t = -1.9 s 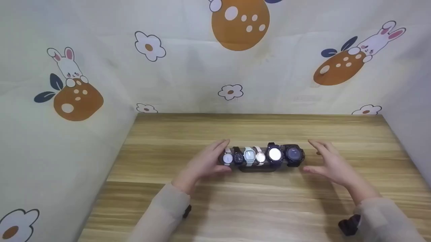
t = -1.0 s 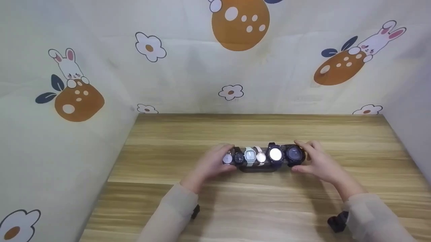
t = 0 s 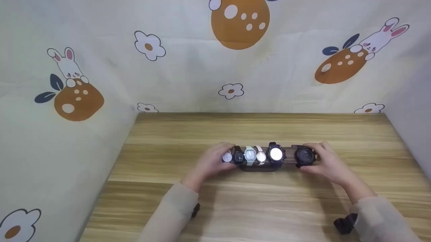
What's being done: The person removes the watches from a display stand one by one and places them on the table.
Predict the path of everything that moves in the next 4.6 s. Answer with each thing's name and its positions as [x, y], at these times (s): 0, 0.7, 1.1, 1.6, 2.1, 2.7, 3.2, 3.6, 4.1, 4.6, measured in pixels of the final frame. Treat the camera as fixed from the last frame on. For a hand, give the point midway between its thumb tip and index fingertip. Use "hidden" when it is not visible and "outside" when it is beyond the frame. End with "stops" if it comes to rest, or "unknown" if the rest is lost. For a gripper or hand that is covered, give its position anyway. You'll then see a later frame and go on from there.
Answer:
black digital sports watch with long strap: [304, 156] [311, 166] [310, 171] [302, 178] [298, 181] [296, 190] [294, 196] stops
right hand: [300, 160] [307, 168] [307, 173] [302, 180] [300, 184] [297, 192] [297, 198] [296, 200] [296, 200] [299, 192]

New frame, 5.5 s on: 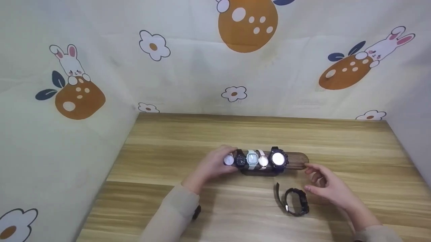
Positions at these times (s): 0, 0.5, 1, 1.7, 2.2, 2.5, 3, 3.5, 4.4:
right hand: [303, 178] [300, 172] [295, 167] [289, 163] [283, 161] [281, 161] [279, 161] stops

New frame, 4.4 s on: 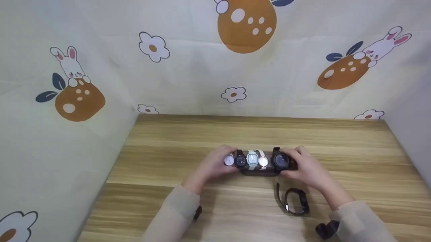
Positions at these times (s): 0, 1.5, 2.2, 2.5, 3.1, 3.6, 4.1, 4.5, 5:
large black round watch with reflective face: [281, 160] [297, 161] [297, 161] [297, 161] [302, 162] [304, 161] [311, 164] [316, 170] [317, 175]
right hand: [279, 163] [294, 166] [293, 165] [290, 163] [298, 164] [299, 164] [305, 167] [309, 171] [311, 177]

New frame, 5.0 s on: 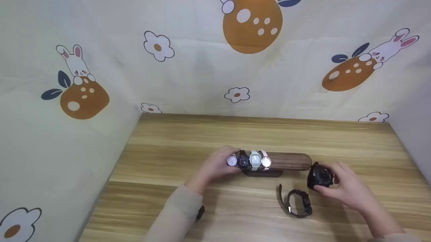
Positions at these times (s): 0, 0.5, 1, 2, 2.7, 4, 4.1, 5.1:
large black round watch with reflective face: [321, 177] [309, 178] [292, 185] [274, 191] [271, 194] [264, 199] stops
right hand: [314, 179] [305, 182] [288, 186] [271, 193] [272, 196] [267, 200] [267, 200] [267, 193]

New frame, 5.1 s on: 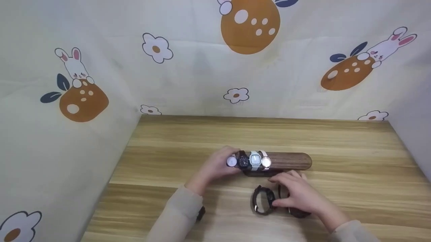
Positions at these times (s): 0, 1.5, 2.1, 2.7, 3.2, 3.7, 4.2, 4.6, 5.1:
left hand: [238, 162] [238, 162] [238, 162] [237, 162] [235, 162] [233, 162] [231, 161] [228, 161] [224, 163]
right hand: [268, 194] [277, 170] [278, 164] stops

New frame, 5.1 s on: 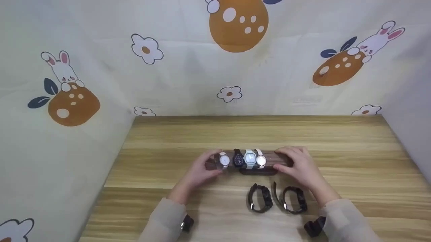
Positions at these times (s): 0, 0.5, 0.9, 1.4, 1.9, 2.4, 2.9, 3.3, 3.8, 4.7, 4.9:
small white-faced watch with beige strap: [224, 160] [224, 159] [219, 161] [216, 164] [216, 170] [224, 180] [230, 186] [232, 187] [232, 190] stops
left hand: [219, 163] [222, 161] [218, 162] [216, 167] [215, 174] [222, 183] [228, 188] [230, 190] [233, 194] stops

